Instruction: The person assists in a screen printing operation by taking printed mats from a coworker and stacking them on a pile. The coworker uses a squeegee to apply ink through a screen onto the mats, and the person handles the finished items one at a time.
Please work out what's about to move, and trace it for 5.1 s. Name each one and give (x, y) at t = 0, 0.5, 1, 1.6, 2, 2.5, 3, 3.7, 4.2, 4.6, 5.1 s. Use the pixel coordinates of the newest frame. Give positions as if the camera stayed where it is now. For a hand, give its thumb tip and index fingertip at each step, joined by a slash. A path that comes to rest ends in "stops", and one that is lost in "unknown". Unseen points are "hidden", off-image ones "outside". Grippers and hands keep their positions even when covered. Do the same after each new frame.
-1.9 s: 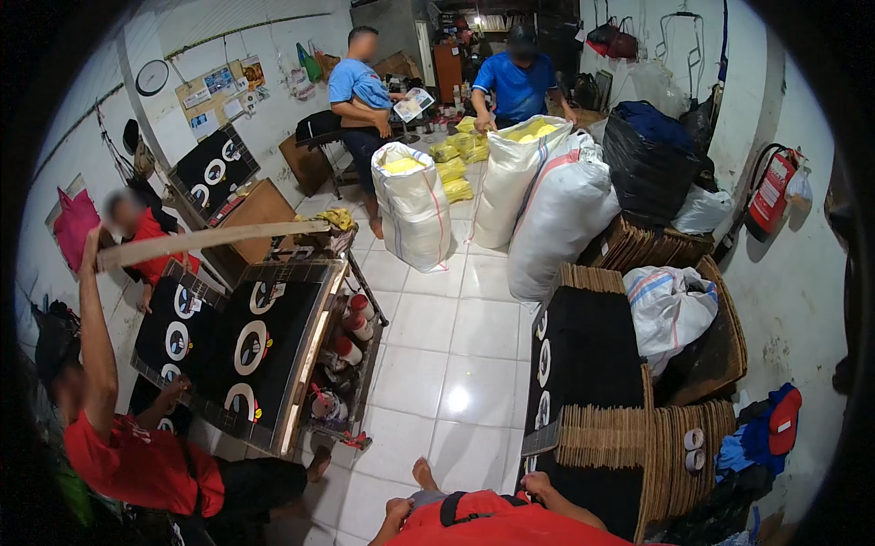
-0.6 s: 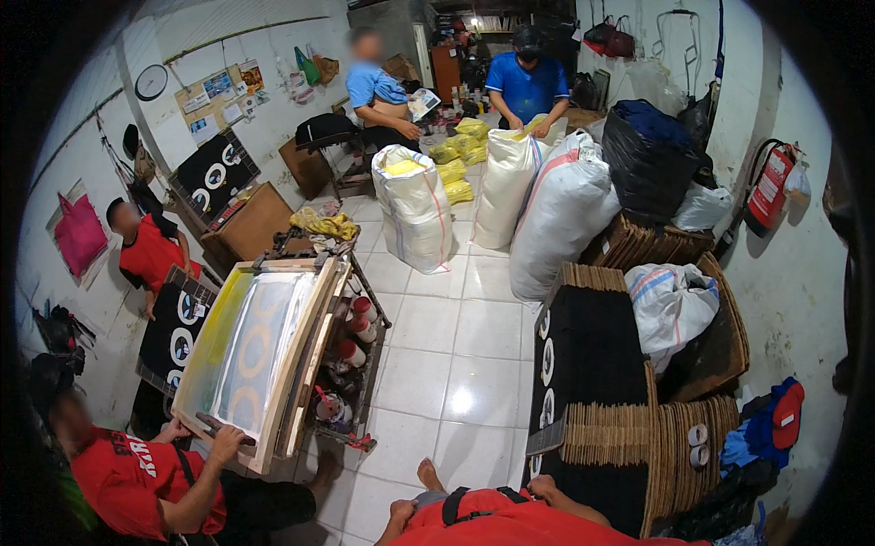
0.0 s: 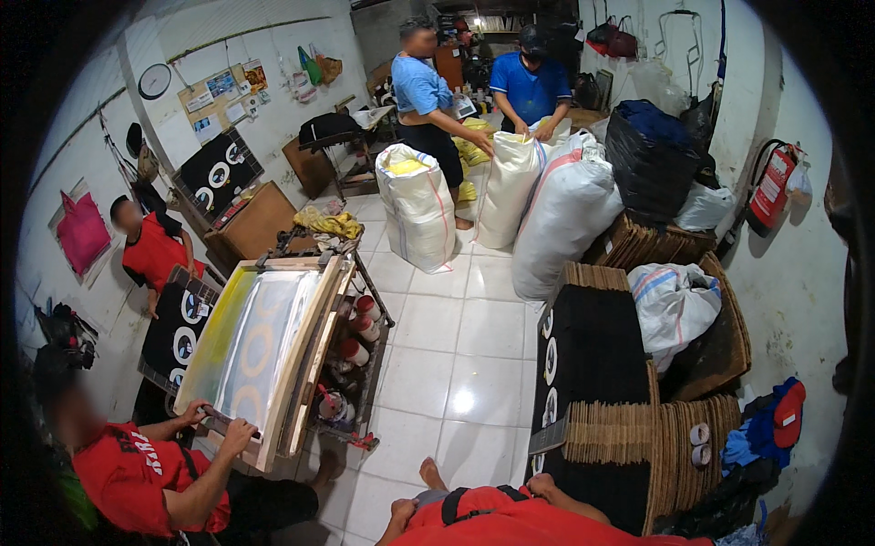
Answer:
left hand: (419, 501)/(417, 507) (418, 502)/(416, 508) (419, 505)/(418, 510) (418, 503)/(418, 509) (417, 503)/(416, 509) (417, 504)/(417, 510) (417, 503)/(416, 511) (416, 511)/(416, 515) (392, 515)/(393, 519) (377, 506)/(378, 508) (382, 507)/(382, 509)
right hand: (527, 485)/(528, 486) (526, 482)/(526, 485) (525, 482)/(527, 484) (523, 481)/(524, 485) (524, 486)/(525, 486) (525, 489)/(525, 486) (527, 488)/(528, 484) (527, 482)/(525, 484) (523, 485)/(525, 484) (491, 471)/(490, 469) (512, 479)/(512, 484)

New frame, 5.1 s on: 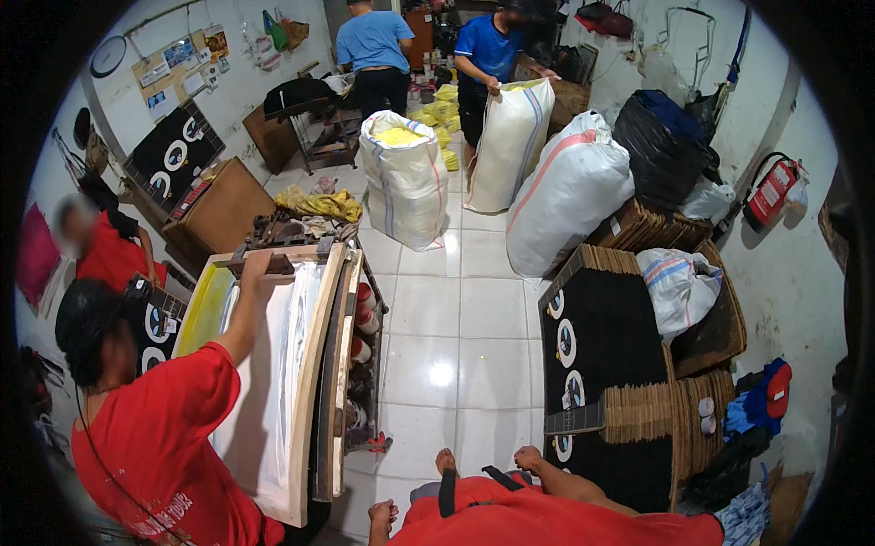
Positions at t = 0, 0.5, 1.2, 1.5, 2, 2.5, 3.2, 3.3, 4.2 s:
board with black cat-print mat: hidden hidden hidden hidden (273, 369) (276, 378) (311, 402) (321, 403) (398, 384)
left hand: (392, 501)/(393, 503) (390, 499)/(391, 502) (396, 490)/(396, 493) (403, 490)/(404, 494) (408, 499)/(409, 504) (316, 501)/(317, 505) (264, 536)/(266, 537) (246, 523)/(244, 522) (233, 235)/(241, 254)
right hand: (516, 457)/(515, 461) (501, 451)/(499, 449) (516, 460)/(514, 462) (514, 450)/(513, 453) (517, 454)/(517, 457) (411, 447)/(410, 445) (397, 435)/(389, 419) (414, 446)/(407, 428) outside/(462, 537)

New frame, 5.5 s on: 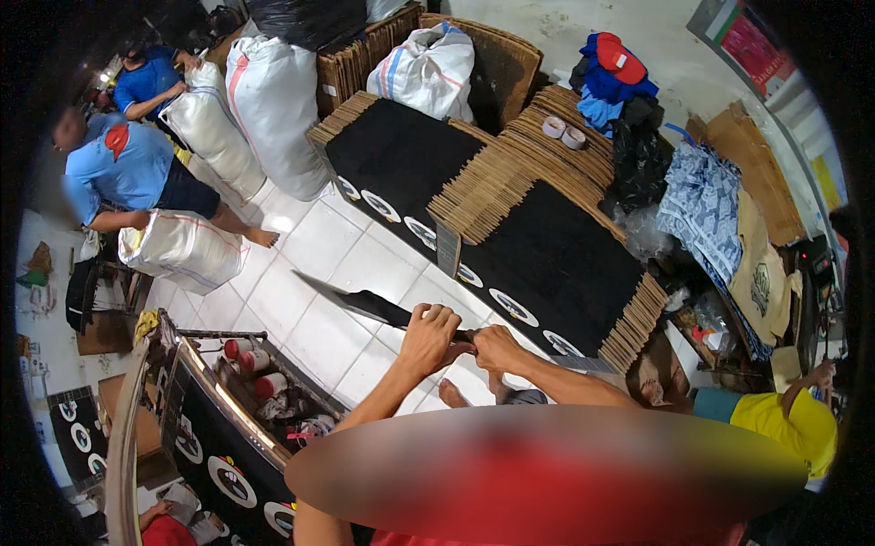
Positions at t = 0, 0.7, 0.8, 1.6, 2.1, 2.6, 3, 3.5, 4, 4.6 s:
board with black cat-print mat: (435, 328) (500, 312) (500, 307) (517, 314) (517, 314) (517, 314) (517, 314) (517, 314) (517, 314) hidden
left hand: (469, 346)/(452, 326) (439, 472)/(426, 472) (441, 470)/(427, 471) (443, 402)/(437, 409) (428, 318)/(426, 327) (417, 366)/(417, 374) (438, 401)/(437, 408) (441, 398)/(441, 405) (440, 409)/(442, 413) (440, 417)/(441, 424)
right hand: (481, 351)/(479, 343) (520, 333)/(520, 327) (524, 330)/(523, 325) (530, 324)/(530, 323) (534, 333)/(536, 332) (538, 342)/(539, 342) (539, 332)/(539, 333) (540, 326)/(541, 323) (461, 328)/(442, 319) outside

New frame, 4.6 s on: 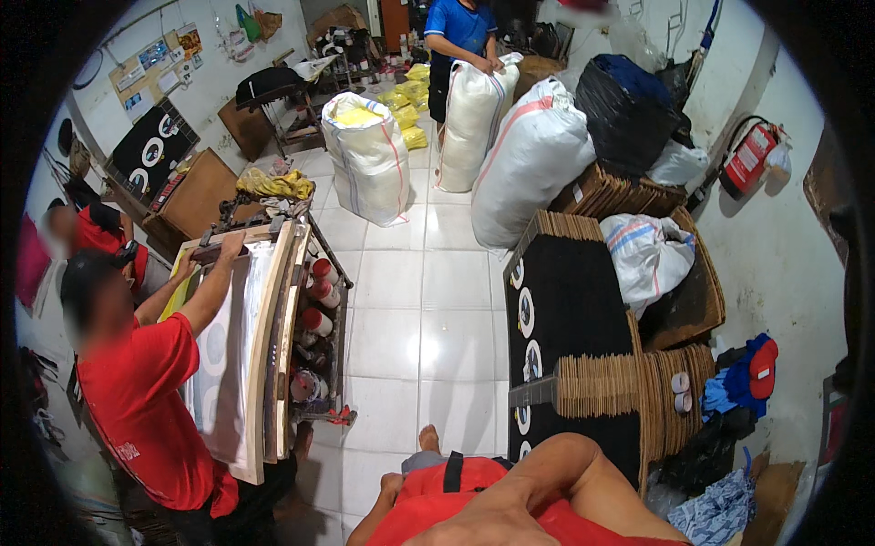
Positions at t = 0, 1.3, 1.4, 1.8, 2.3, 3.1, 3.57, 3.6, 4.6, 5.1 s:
left hand: (407, 475)/(402, 479) (432, 466)/(425, 473) (432, 463)/(424, 469) (434, 470)/(429, 477) (429, 472)/(424, 480) (426, 463)/(431, 471) (432, 470)/(432, 478) (431, 470)/(432, 477) (337, 494)/(340, 494) (424, 454)/(427, 463)
right hand: outside (547, 424)/(547, 425) (546, 422)/(545, 424) (546, 415)/(539, 419) (542, 417)/(539, 420) (540, 420)/(541, 421) (535, 403)/(532, 409) (534, 402)/(532, 408) (439, 402)/(435, 401) (532, 417)/(532, 417)

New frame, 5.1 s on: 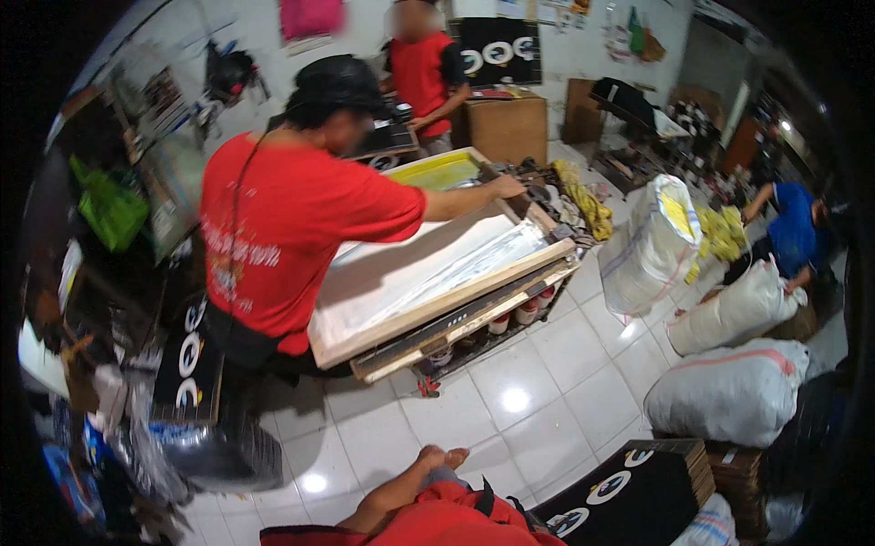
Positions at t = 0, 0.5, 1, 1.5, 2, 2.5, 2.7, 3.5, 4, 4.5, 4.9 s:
board with black cat-print mat: hidden hidden hidden hidden hidden (447, 262) (447, 262) (447, 262) (447, 262) (460, 294) (468, 300)
left hand: (450, 457)/(443, 463) (444, 467)/(438, 470) (440, 469)/(432, 470) (445, 468)/(435, 470) (453, 474)/(443, 476) (342, 462)/(340, 449) (299, 409)/(326, 400) (435, 361)/(432, 355) (412, 440)/(414, 441) (367, 400)/(366, 402) (361, 424)/(359, 426)
right hand: (527, 523)/(526, 524) (548, 502)/(543, 504) (527, 509)/(527, 513) (534, 511)/(533, 511) (536, 514)/(536, 514) (535, 513)/(535, 516) (529, 512)/(528, 513) (519, 506)/(520, 506) (532, 518)/(530, 518) (492, 448)/(492, 446) (480, 357)/(480, 351)

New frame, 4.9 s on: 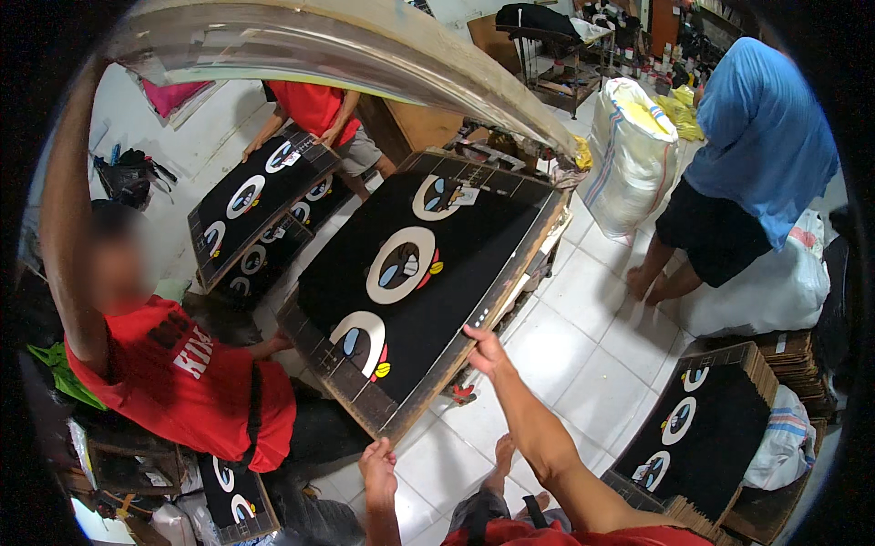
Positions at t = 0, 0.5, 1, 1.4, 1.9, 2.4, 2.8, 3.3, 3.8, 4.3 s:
board with black cat-print mat: (417, 280) (474, 318) (547, 262) (583, 260) (581, 273) (558, 320) (583, 371) (607, 378) (629, 367) (629, 367)
left hand: (383, 438)/(382, 440) (321, 379)/(318, 376) (396, 131)/(388, 124) (477, 82)/(450, 103) (603, 222)/(573, 177) (576, 305)/(595, 270) (461, 368)/(460, 353) (447, 382)/(441, 384) (457, 380)/(451, 383) (468, 378)/(463, 380)
right hand: (466, 326)/(464, 321) (545, 404)/(549, 388) (563, 431)/(576, 408) (549, 441)/(563, 418) (593, 438)/(623, 415) (574, 357)/(585, 352) (590, 379)/(598, 378) (626, 376)/(636, 377) (644, 362)/(650, 364) (647, 364)/(651, 366)

